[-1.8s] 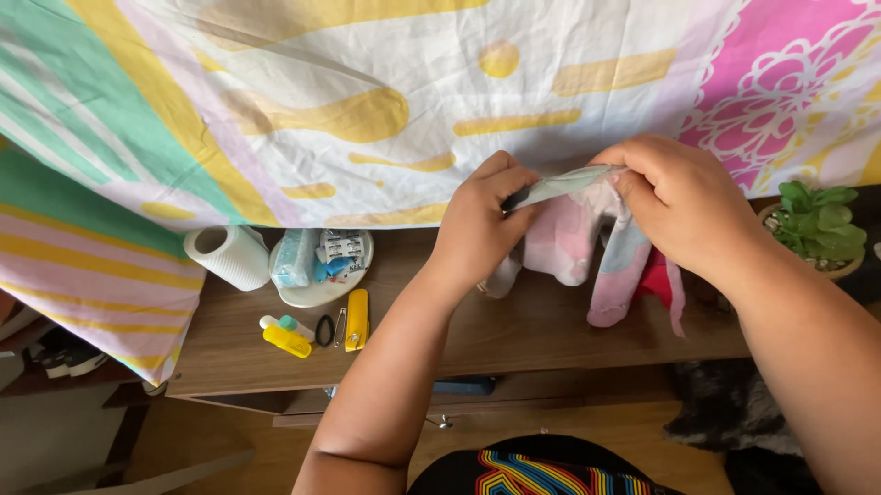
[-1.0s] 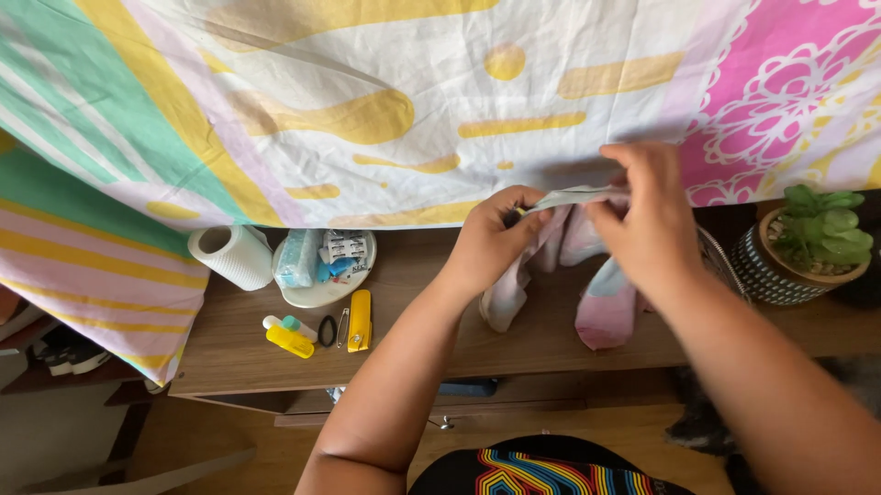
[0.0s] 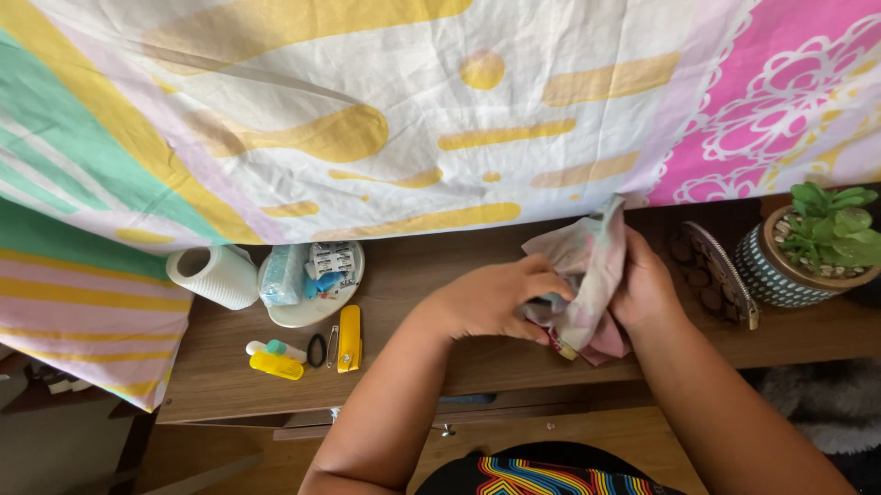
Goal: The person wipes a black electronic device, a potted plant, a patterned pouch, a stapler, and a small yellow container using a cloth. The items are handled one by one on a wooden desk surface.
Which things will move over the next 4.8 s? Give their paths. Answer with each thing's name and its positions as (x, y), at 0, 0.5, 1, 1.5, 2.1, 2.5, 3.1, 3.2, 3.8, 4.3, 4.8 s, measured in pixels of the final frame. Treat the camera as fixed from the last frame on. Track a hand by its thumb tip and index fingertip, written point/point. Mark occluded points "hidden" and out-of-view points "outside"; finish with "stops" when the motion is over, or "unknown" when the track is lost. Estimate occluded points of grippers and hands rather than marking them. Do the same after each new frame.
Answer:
pink multicolored cloth: (581, 282) (576, 294) (596, 307) (582, 308) (578, 297) (585, 294) (576, 286) (576, 314) (583, 289) stops
slim black stick-shaped tool: (521, 254) (537, 267) (534, 261) (531, 257) (527, 277) hidden hidden hidden (532, 258) (512, 251) (503, 236)
left hand: (546, 340)/(568, 295) (565, 279)/(562, 274) (577, 296)/(566, 278) (560, 258)/(559, 258) (563, 258)/(559, 254) (572, 270)/(559, 250) (587, 335)/(591, 327) (580, 299)/(587, 291) (536, 245)/(560, 221) (504, 222)/(524, 209) (496, 217)/(516, 213)
right hand: (617, 227)/(605, 230) (574, 310)/(592, 291) (650, 265)/(632, 253) (624, 272)/(613, 264) (596, 308)/(602, 269) (609, 281)/(618, 257) (581, 294)/(591, 260) (581, 298)/(580, 274) (580, 284)/(585, 277) (563, 307)/(563, 298) (563, 300)/(562, 289)

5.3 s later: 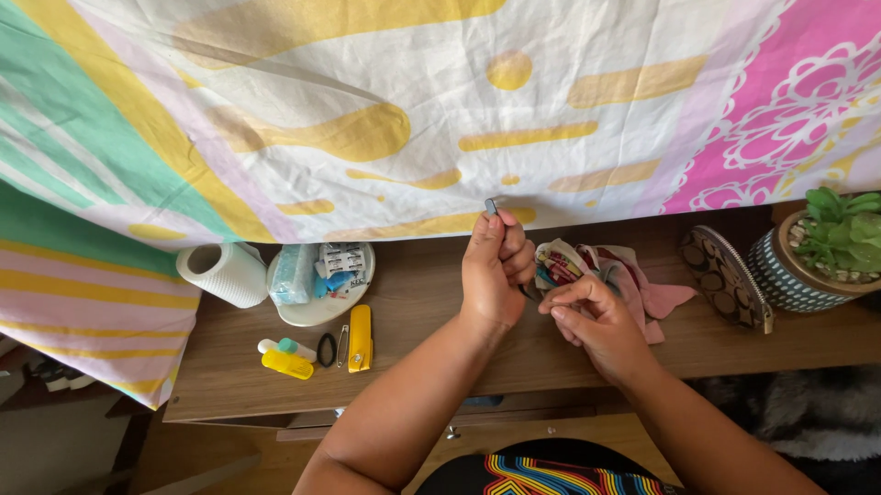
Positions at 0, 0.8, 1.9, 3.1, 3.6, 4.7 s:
pink multicolored cloth: (602, 279) (602, 279) (641, 294) (702, 367) (681, 364) (552, 365)
slim black stick-shaped tool: (498, 227) (509, 234) (598, 268) (685, 283) (708, 286) (708, 286)
left hand: (494, 214)/(507, 220) (508, 225)/(524, 236) (612, 308)/(615, 251) (663, 386)/(647, 374) (672, 387)/(648, 376) (524, 372)/(518, 327)
right hand: (556, 311)/(560, 302) (550, 306)/(550, 302) (634, 315)/(630, 312) (666, 361)/(672, 316) (655, 367)/(683, 298) (540, 344)/(539, 300)

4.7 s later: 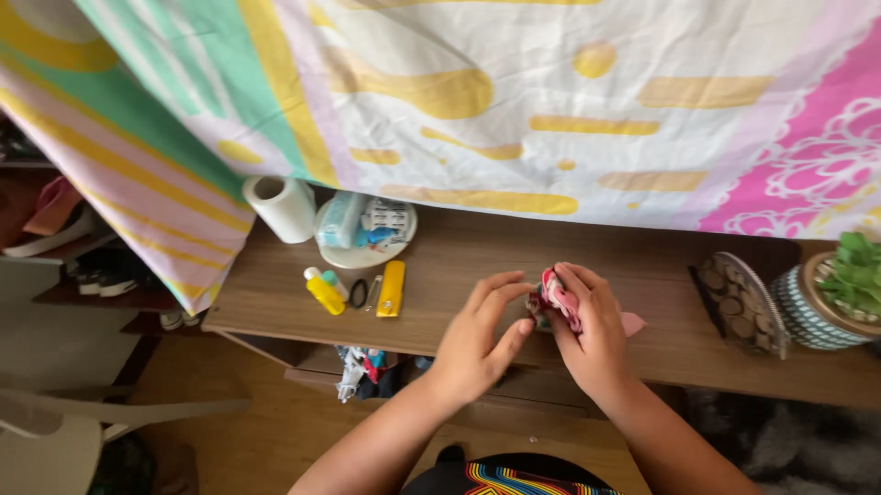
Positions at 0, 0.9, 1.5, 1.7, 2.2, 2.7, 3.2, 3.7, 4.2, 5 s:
pink multicolored cloth: (559, 300) (541, 296) (602, 285) (608, 289) (612, 295) (635, 293) (641, 301) (649, 298) (620, 306) (637, 294)
yellow stapler: (391, 289) (440, 288) (562, 240) (595, 237) (595, 248) (591, 244) (595, 256) (597, 253) (600, 268) (581, 254)
left hand: (527, 322)/(529, 284) (462, 319)/(441, 275) (552, 261)/(544, 205) (576, 243)/(585, 202) (592, 244)/(607, 220) (586, 235)/(607, 224) (586, 224)/(621, 229) (596, 235)/(622, 239) (592, 279)/(616, 242) (583, 224)/(615, 248)
right hand: (543, 311)/(552, 268) (519, 302)/(515, 277) (585, 284)/(592, 257) (607, 277)/(613, 261) (584, 305)/(587, 268) (583, 290)/(573, 264) (606, 287)/(598, 249) (612, 295)/(600, 254) (617, 305)/(628, 276) (591, 293)/(578, 264)

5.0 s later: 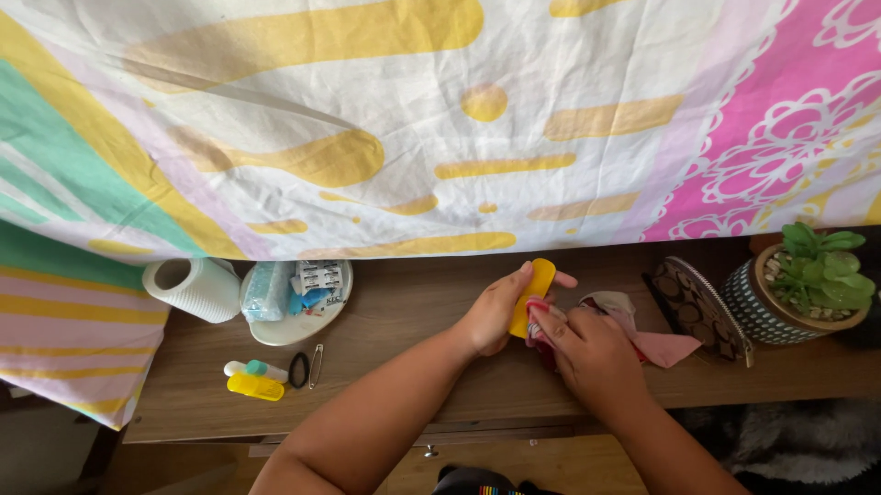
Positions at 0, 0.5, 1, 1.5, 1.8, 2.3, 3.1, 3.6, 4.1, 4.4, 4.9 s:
left hand: (527, 264)/(565, 283) (527, 268)/(564, 274) (535, 273)/(572, 281) (524, 266)/(559, 266) (526, 263)/(562, 265) (520, 264)/(554, 258) (514, 261)/(550, 254) (515, 264)/(550, 260) (520, 268)/(554, 264) (521, 269)/(558, 268) (524, 269)/(561, 269)
right hand: (548, 339)/(528, 312) (540, 345)/(522, 319) (551, 337)/(534, 301) (544, 341)/(527, 309) (548, 333)/(539, 291) (538, 345)/(518, 314) (534, 347)/(515, 312) (534, 339)/(519, 302) (539, 343)/(530, 305) (542, 347)/(535, 310) (543, 348)/(538, 309)

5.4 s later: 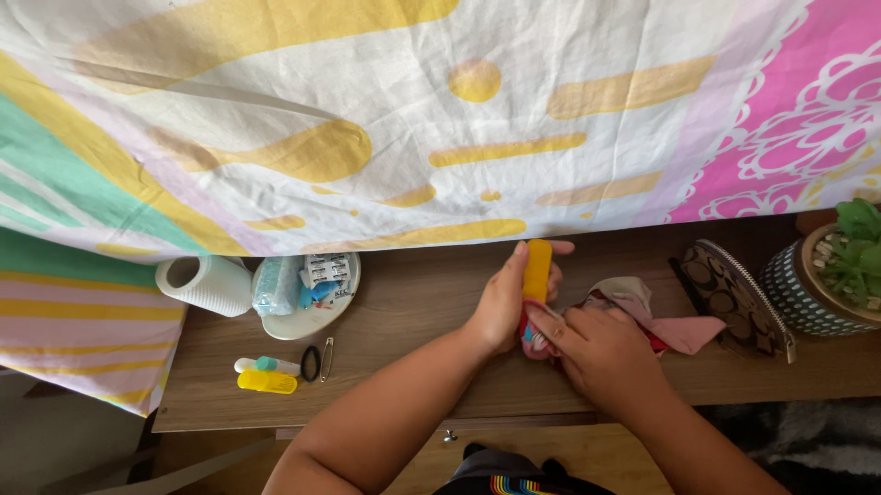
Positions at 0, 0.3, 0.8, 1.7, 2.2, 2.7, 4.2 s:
pink multicolored cloth: (608, 312) (609, 311) (616, 310) (621, 307) (654, 393) (712, 409) (653, 417)
yellow stapler: (535, 276) (542, 279) (547, 290) (546, 293) (604, 311) (665, 326) (670, 301)
left hand: (522, 246)/(567, 250) (523, 248)/(572, 256) (542, 264)/(588, 262) (549, 269)/(585, 260) (602, 315)/(597, 274) (636, 374)/(654, 327) (596, 373)/(615, 349)
right hand: (552, 344)/(532, 304) (553, 339)/(533, 299) (565, 331)/(544, 294) (566, 330)/(566, 269) (614, 408)/(614, 343) (671, 414)/(666, 364) (684, 395)/(679, 349)

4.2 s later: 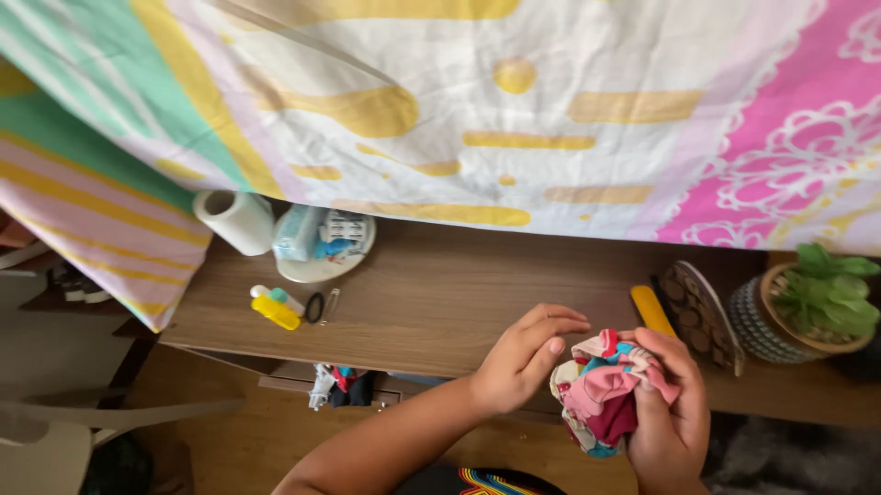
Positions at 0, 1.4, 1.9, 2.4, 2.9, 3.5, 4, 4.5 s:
pink multicolored cloth: (606, 392) (409, 308) (510, 299) (563, 303) (561, 309) (547, 318) stops
black hair tie: (314, 307) (333, 303) (461, 278) hidden hidden hidden hidden hidden
metal safety pin: (330, 307) (371, 314) (489, 297) (502, 323) (522, 298) (548, 268) (543, 275) (545, 278)
left hand: (564, 343)/(585, 328) (320, 345)/(317, 316) (460, 316)/(448, 303) (519, 310)/(518, 299) (554, 270)/(551, 264) (544, 262)/(545, 254) (540, 265)/(542, 258) (547, 266)/(552, 258)
right hand: (636, 378)/(639, 337) (375, 312)/(356, 296) (519, 291)/(499, 282) (578, 288)/(570, 271) (587, 278)/(584, 265) (550, 283)/(546, 283) stops

